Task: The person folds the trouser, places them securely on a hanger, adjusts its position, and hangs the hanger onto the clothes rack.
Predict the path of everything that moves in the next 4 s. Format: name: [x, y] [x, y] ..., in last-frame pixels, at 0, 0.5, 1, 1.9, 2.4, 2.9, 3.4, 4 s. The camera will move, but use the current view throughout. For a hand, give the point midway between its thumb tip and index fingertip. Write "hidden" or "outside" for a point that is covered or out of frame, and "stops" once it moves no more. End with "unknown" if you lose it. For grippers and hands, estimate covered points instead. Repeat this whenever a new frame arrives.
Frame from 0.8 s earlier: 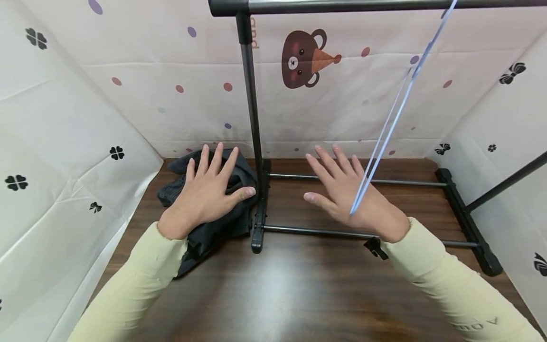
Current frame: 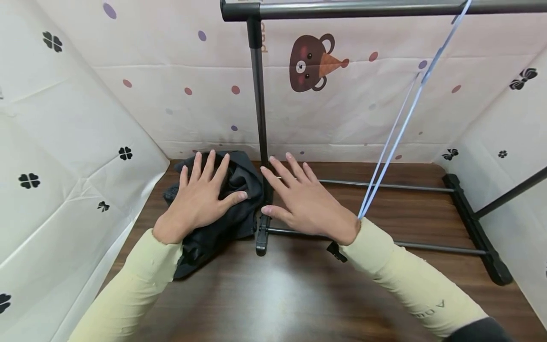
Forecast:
dark grey denim trousers: [219, 225] [219, 225] [219, 225] [219, 225] [210, 214] [213, 214] [213, 215] [208, 212]
right hand: [264, 188] [240, 190] [222, 185] [221, 175] [232, 172] [237, 179] [230, 179] [221, 178]

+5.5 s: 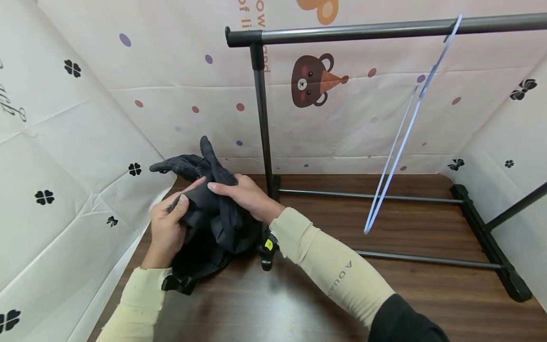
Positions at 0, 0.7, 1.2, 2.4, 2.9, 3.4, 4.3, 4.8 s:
dark grey denim trousers: [211, 219] [206, 224] [197, 221] [200, 240] [201, 240] [199, 243] [192, 238] [208, 229]
left hand: [192, 188] [192, 175] [179, 155] [206, 200] [203, 201] [183, 224] [142, 204] [136, 200]
right hand: [217, 180] [227, 196] [234, 196] [209, 187] [220, 197] [203, 198] [206, 207] [252, 216]

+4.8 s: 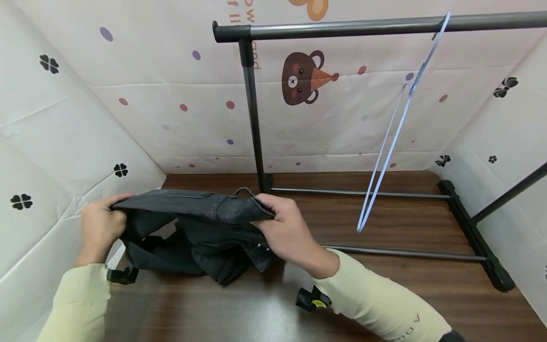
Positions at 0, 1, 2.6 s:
dark grey denim trousers: [198, 231] [245, 243] [285, 233]
left hand: [122, 202] [124, 192] [117, 187]
right hand: [243, 216] [320, 247] [461, 224]

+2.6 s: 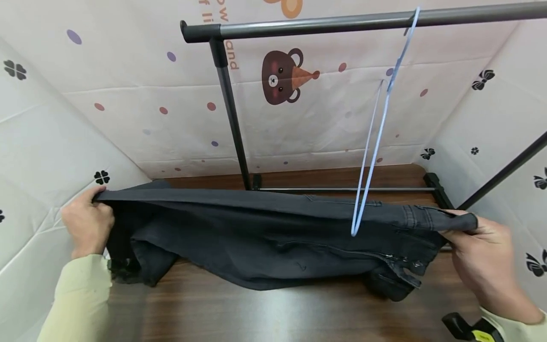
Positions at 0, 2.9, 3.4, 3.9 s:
dark grey denim trousers: [269, 235] [297, 256] [297, 257] hidden
left hand: [95, 195] [123, 207] [122, 208] unknown

